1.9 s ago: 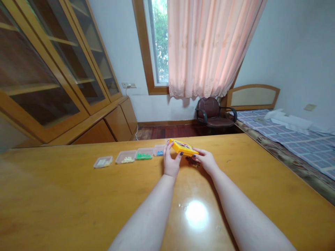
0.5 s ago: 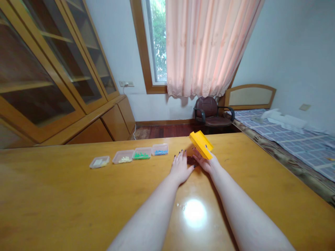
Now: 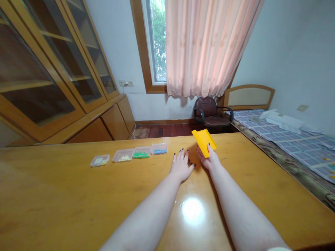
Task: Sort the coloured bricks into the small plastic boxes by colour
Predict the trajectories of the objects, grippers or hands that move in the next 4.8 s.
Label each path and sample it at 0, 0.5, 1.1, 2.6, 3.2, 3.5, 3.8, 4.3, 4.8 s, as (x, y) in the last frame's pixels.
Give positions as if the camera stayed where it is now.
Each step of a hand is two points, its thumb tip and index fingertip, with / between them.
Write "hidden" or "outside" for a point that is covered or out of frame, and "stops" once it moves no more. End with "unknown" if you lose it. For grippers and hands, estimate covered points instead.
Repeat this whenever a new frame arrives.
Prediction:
yellow hinged plastic box: (204, 142) (205, 143) (189, 153) (184, 151) (184, 151) (181, 153) (183, 151) stops
pile of small brown bricks: (190, 160) (191, 160) hidden (162, 172) stops
left hand: (195, 164)/(188, 151) (195, 166)/(196, 158) (169, 175)/(169, 163) (164, 162)/(164, 162) (163, 161)/(163, 162) (164, 157)/(166, 158) (162, 158)/(164, 155) (165, 164)/(164, 165) (166, 160)/(164, 161)
right hand: (208, 145)/(204, 143) (211, 144)/(209, 141) (196, 149)/(195, 148) (193, 146)/(190, 151) stops

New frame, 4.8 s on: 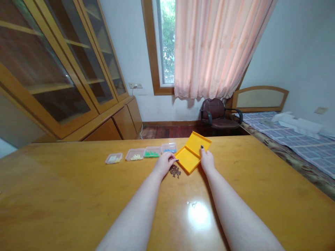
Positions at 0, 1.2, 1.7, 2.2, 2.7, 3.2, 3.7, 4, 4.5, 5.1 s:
left hand: (176, 159)/(174, 160) (177, 165)/(177, 165) (176, 163)/(176, 165) (174, 157)/(175, 158) (172, 159)/(174, 157) (171, 161)/(174, 159) (170, 160)/(169, 160) (171, 156)/(173, 155) (166, 162)/(168, 162) (170, 157)/(172, 151)

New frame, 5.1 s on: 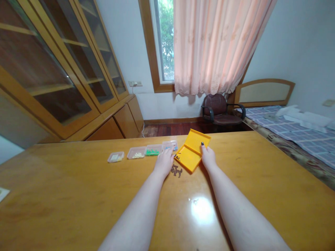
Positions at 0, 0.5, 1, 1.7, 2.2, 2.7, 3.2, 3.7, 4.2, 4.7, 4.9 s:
left hand: (172, 155)/(174, 149) (185, 168)/(179, 157) (175, 161)/(176, 159) (174, 160)/(174, 161) (176, 159)/(177, 155) (177, 161)/(179, 160) (176, 159)/(177, 159) (177, 159)/(179, 157) (177, 161)/(177, 162) (177, 156)/(179, 156) (178, 158)/(180, 156)

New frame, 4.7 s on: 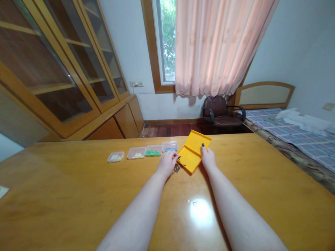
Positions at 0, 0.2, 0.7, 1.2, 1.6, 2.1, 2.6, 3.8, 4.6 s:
left hand: (177, 157)/(178, 157) (178, 159)/(180, 157) (182, 167)/(183, 164) (181, 164)/(180, 166) (181, 164)/(180, 165) (181, 165)/(180, 165) (180, 159)/(182, 157) (177, 163)/(173, 163) (173, 161)/(172, 162)

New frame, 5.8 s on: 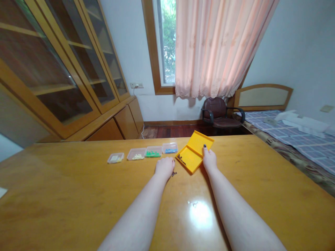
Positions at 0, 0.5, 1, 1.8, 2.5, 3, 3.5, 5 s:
left hand: (173, 161)/(172, 163) (179, 160)/(178, 151) (178, 168)/(171, 166) (173, 162)/(170, 164) (175, 160)/(170, 158) (174, 167)/(171, 166) (176, 164)/(174, 167) (179, 167)/(177, 164)

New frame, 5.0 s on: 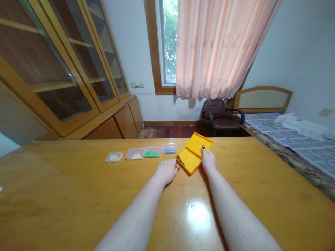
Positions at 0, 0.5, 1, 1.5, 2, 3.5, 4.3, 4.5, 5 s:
left hand: (177, 168)/(176, 165) (174, 168)/(166, 166) (176, 169)/(171, 170) (177, 164)/(173, 167) (174, 162)/(173, 164) (177, 162)/(175, 156) (178, 165)/(176, 165) stops

